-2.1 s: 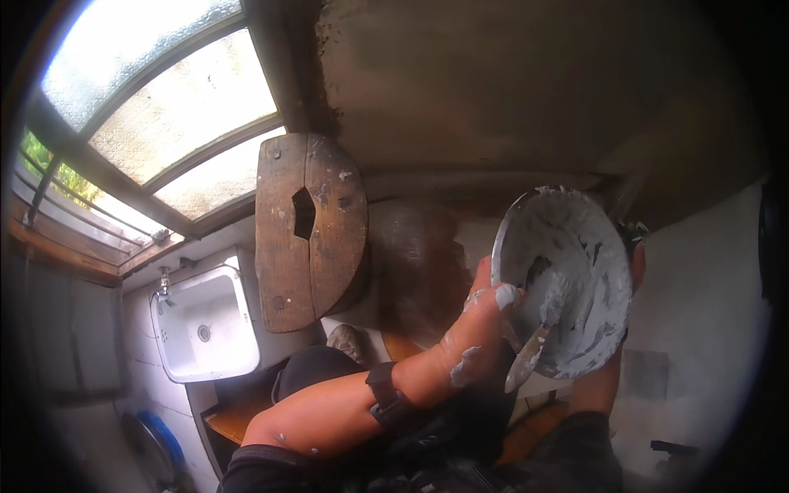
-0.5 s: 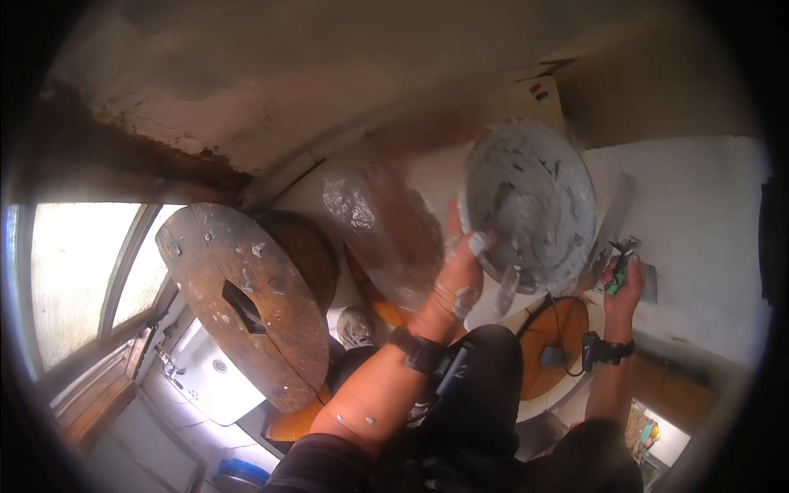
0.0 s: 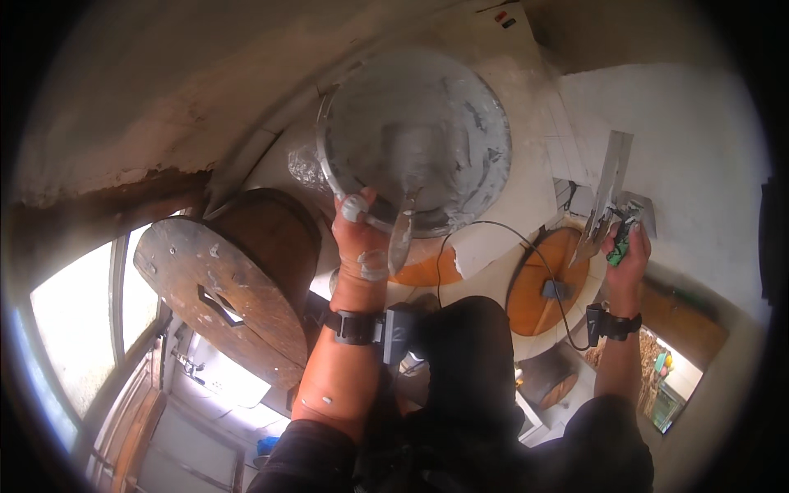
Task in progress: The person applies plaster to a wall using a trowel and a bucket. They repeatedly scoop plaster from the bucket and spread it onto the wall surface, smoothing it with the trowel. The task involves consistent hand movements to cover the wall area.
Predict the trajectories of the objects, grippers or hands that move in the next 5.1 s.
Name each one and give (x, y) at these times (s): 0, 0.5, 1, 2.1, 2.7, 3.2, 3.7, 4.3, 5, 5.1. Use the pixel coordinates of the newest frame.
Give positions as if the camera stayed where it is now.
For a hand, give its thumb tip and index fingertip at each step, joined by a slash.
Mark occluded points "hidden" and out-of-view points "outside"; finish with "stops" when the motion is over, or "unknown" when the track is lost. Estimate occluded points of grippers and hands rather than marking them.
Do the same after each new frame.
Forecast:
plaster bucket with putty knife: (414, 143) (436, 157) (444, 185) hidden hidden hidden hidden hidden hidden hidden
green-handled steel trowel: (615, 210) (638, 232) (655, 295) (727, 351) hidden hidden hidden hidden hidden hidden
left hand: (357, 193)/(361, 167) (359, 211)/(376, 186) (354, 252)/(366, 209) unknown
right hand: (635, 225)/(625, 218) (655, 255)/(646, 243) (669, 312)/(663, 303) (736, 367)/(729, 352) unknown

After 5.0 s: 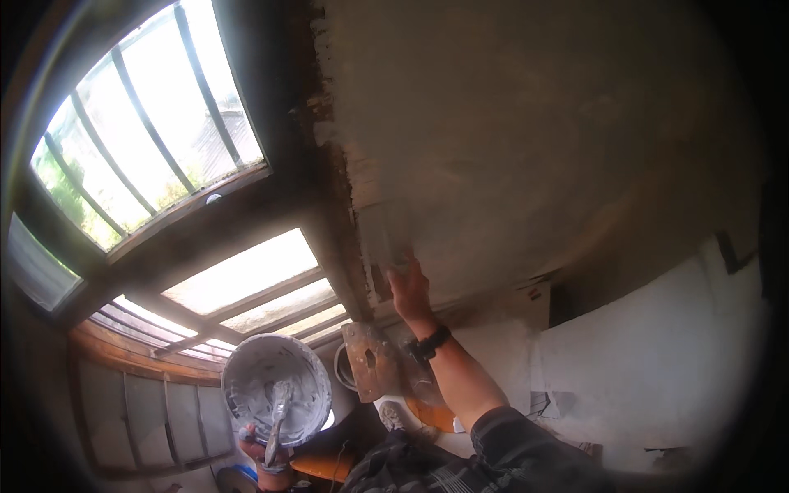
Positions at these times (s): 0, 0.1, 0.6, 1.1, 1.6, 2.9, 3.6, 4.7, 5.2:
plaster bucket with putty knife: (276, 389) (276, 391) (279, 391) (277, 402) (284, 402) (290, 399) stops
green-handled steel trowel: (390, 250) (413, 257) (406, 242) (387, 232) (402, 225) (412, 237) (415, 215) (424, 206) (411, 188)
left hand: (245, 427)/(254, 401) (247, 429)/(255, 403) (247, 428)/(255, 406) (251, 444)/(257, 421) (254, 446)/(260, 423) (264, 444)/(265, 425) (259, 440)/(263, 419) (257, 436)/(261, 406) (278, 446)/(258, 420)
right hand: (393, 268)/(405, 251) (417, 269)/(420, 262) (413, 251)/(410, 255) (384, 251)/(394, 235) (396, 253)/(407, 229) (409, 259)/(418, 241) (413, 241)/(423, 223) (421, 227)/(431, 209) (403, 216)/(413, 198)

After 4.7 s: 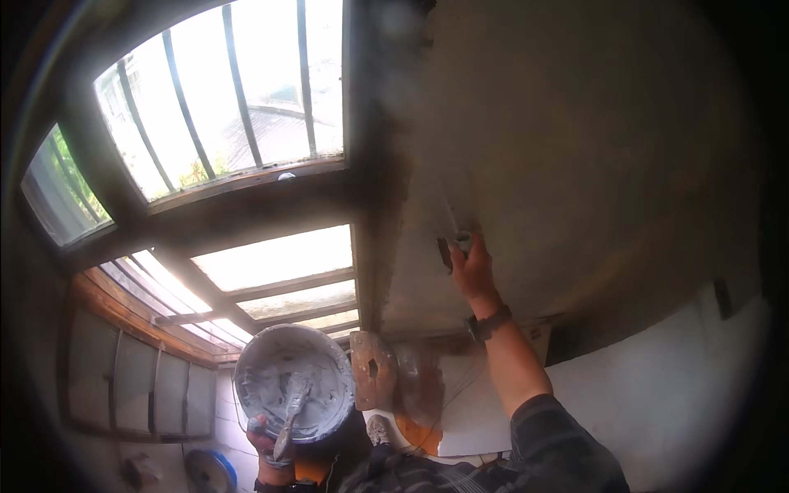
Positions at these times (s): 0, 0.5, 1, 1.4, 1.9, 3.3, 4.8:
green-handled steel trowel: (457, 226) (449, 208) (443, 228) (437, 231) (427, 236) (465, 232) (451, 206)
left hand: (256, 418)/(264, 390) (273, 432)/(257, 404) (262, 421)/(271, 396) (265, 425)/(272, 397) (260, 432)/(269, 408) (262, 427)/(268, 404) (272, 425)/(274, 413)
right hand: (452, 245)/(463, 230) (439, 231)/(450, 217) (437, 243)/(450, 228) (431, 245)/(443, 231) (423, 253)/(437, 236) (460, 250)/(461, 244) (445, 219)/(454, 205)

